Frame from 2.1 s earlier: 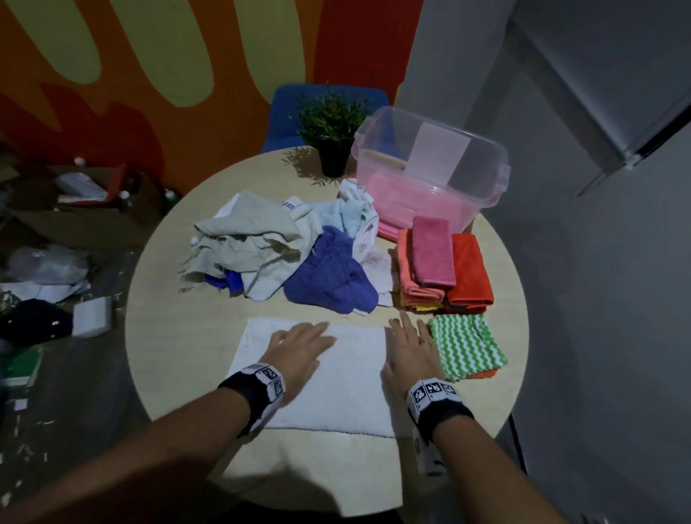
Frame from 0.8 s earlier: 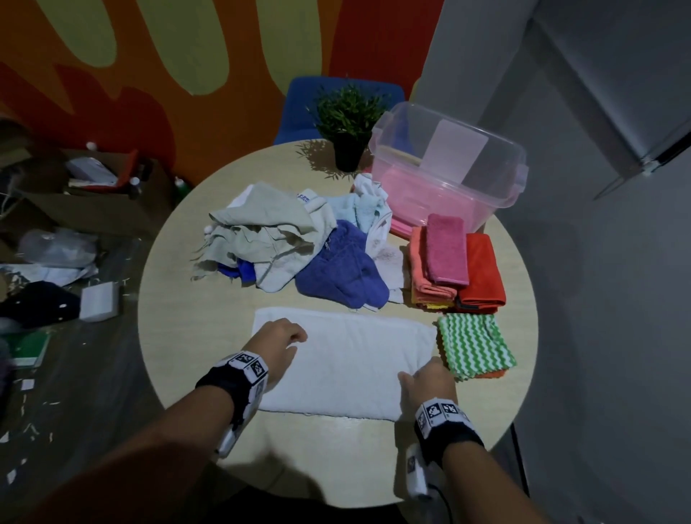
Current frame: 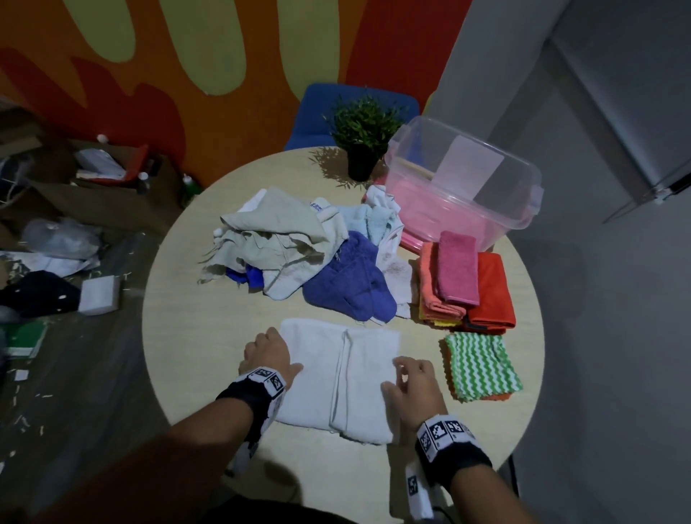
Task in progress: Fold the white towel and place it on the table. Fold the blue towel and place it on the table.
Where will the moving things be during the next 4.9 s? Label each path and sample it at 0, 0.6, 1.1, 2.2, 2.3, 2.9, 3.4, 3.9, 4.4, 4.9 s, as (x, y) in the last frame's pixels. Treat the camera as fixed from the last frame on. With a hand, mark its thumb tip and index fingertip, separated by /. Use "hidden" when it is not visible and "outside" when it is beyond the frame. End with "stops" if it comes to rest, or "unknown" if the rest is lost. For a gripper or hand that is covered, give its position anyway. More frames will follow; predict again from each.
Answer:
large white towel: (339, 378) (340, 373) (394, 365) (414, 328) (407, 346) (392, 356) (410, 351) (405, 368) stops
dark blue towel: (351, 281) (351, 281) (351, 281) (351, 281) (351, 281) (351, 281) (351, 281) (367, 277) (382, 280) (388, 303)
left hand: (301, 365)/(271, 336) (317, 362)/(299, 356) (412, 375)/(393, 358) (368, 348)/(392, 326) (378, 380)/(386, 352) (348, 345)/(340, 348) (361, 325)/(360, 321) (334, 303)/(334, 297) (368, 262)/(372, 259) (346, 271)/(346, 274)
right hand: (385, 385)/(391, 363) (346, 404)/(350, 375) (402, 419)/(397, 371) (433, 351)/(424, 330) (418, 385)/(415, 360) (432, 358)/(427, 341) (401, 372)/(398, 349) (402, 369)/(390, 347) (389, 325)/(423, 276) (426, 280)/(429, 273)

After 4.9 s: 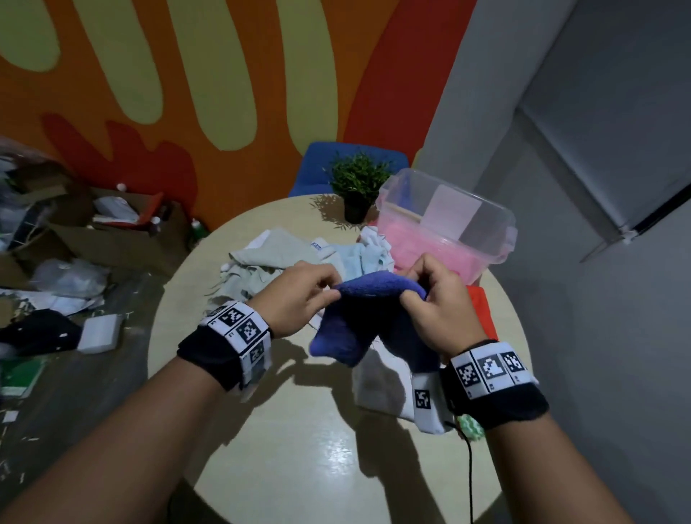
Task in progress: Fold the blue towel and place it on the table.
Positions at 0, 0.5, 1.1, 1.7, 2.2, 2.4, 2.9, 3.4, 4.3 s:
dark blue towel: (373, 316) (349, 321) (368, 337) (371, 358) (364, 396) (355, 409) (354, 414) (350, 417) (336, 426)
left hand: (338, 293)/(338, 296) (311, 294)/(314, 291) (283, 269)/(292, 268) (283, 300)/(293, 305) (292, 302)/(293, 302) (291, 358)/(293, 354) (272, 426)/(275, 421) (290, 373)/(292, 354) (272, 372)/(273, 376)
right hand: (405, 298)/(407, 292) (429, 287)/(426, 279) (463, 308)/(478, 306) (469, 340)/(469, 345) (451, 321)/(449, 320) (433, 381)/(432, 377) (436, 453)/(430, 448) (419, 417)/(433, 387) (416, 416)/(414, 413)

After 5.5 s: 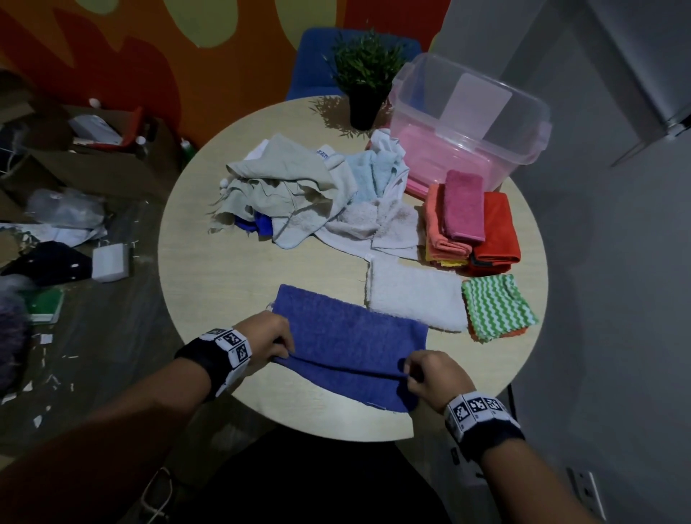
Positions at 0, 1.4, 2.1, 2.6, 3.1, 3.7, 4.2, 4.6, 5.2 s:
dark blue towel: (348, 348) (353, 349) (331, 343) (342, 341) (337, 343) (350, 335) (421, 279) (414, 288) (410, 290)
small white towel: (370, 230) (370, 230) (370, 230) (370, 230) (370, 230) (370, 230) (370, 230) (370, 230) (389, 227)
left hand: (287, 354)/(292, 352) (307, 309)/(305, 280) (309, 320)/(307, 318) (353, 337)/(357, 328) (332, 334)/(325, 327) (322, 342)/(335, 320) (369, 297)/(397, 275) (399, 303)/(403, 276) (372, 235)/(381, 213)
right hand: (412, 378)/(407, 374) (408, 346)/(421, 337) (352, 370)/(355, 324) (380, 326)/(366, 323) (357, 321)/(364, 323) (364, 336)/(363, 320) (460, 307)/(452, 287) (430, 299)/(429, 281) (453, 283)/(470, 280)

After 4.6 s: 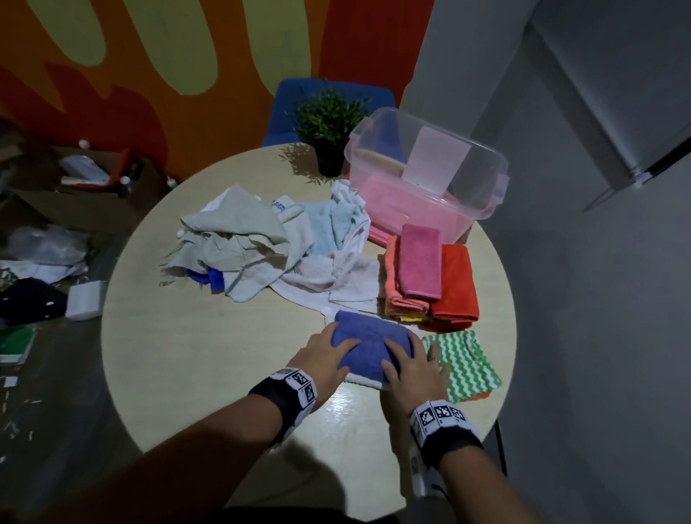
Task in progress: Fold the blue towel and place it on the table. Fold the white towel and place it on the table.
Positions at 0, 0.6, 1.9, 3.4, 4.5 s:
small white towel: (329, 280) (348, 279) (319, 279) (326, 263) (348, 272)
left hand: (349, 366)/(356, 335) (322, 293)/(333, 269) (300, 225)/(298, 243) (224, 131)/(257, 172) (283, 194)/(307, 217)
right hand: (385, 360)/(385, 339) (409, 342)/(431, 337) (370, 241)/(367, 242) (416, 243)/(412, 242) (417, 277)/(419, 279)

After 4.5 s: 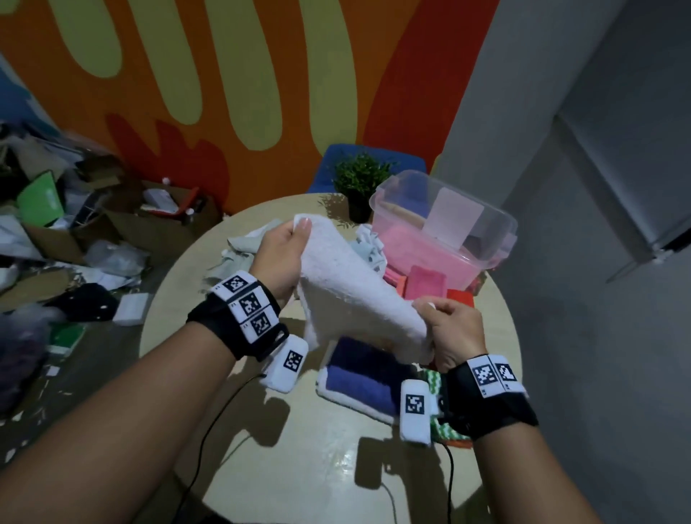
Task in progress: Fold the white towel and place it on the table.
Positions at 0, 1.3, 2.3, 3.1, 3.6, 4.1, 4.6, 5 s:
small white towel: (354, 294) (312, 265) (301, 321) (326, 380) (341, 366) (346, 369) (345, 335) (338, 360)
left hand: (306, 216)/(322, 237) (247, 194)/(248, 183) (229, 259)/(231, 259) (263, 377)/(260, 378) (288, 322)/(292, 324) (297, 384)/(319, 353) (293, 303)/(299, 306) (313, 336)/(318, 341)
right hand: (411, 302)/(413, 304) (411, 250)/(416, 230) (413, 313)/(409, 306) (396, 406)/(398, 420) (416, 351)/(413, 350) (378, 410)/(380, 379) (417, 339)/(413, 333) (385, 342)/(385, 338)

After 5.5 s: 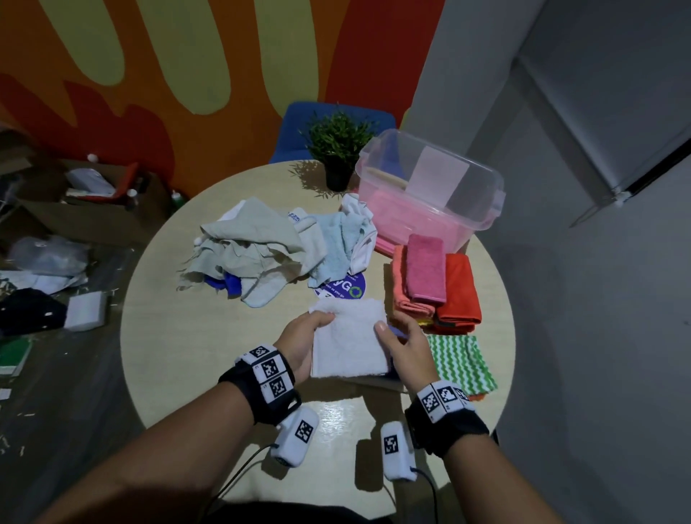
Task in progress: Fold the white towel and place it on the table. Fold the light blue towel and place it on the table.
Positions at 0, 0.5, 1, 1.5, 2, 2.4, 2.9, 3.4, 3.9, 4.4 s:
small white towel: (349, 338) (435, 364) (458, 358) (455, 359) (455, 359) (455, 359) (455, 359) (455, 359) (455, 359) hidden
light blue towel: (338, 244) (338, 244) (338, 244) (338, 244) (339, 245) (354, 243) (345, 307) (339, 269) (388, 279) (364, 303)
left hand: (332, 320)/(342, 319) (410, 352)/(415, 347) (390, 372)/(400, 340) (365, 302)/(371, 290) (326, 283)/(324, 280) (341, 225)/(339, 227) (372, 221)/(373, 219) (291, 167)/(293, 162) (360, 295)/(347, 311) (352, 285)/(350, 306)
right hand: (375, 323)/(388, 315) (463, 347)/(460, 341) (437, 368)/(447, 345) (425, 359)/(441, 336) (424, 357)/(440, 335) (431, 355)/(442, 340) (359, 260)/(385, 227) (443, 241)/(425, 209) (469, 191)/(447, 198) (392, 269)/(385, 251)

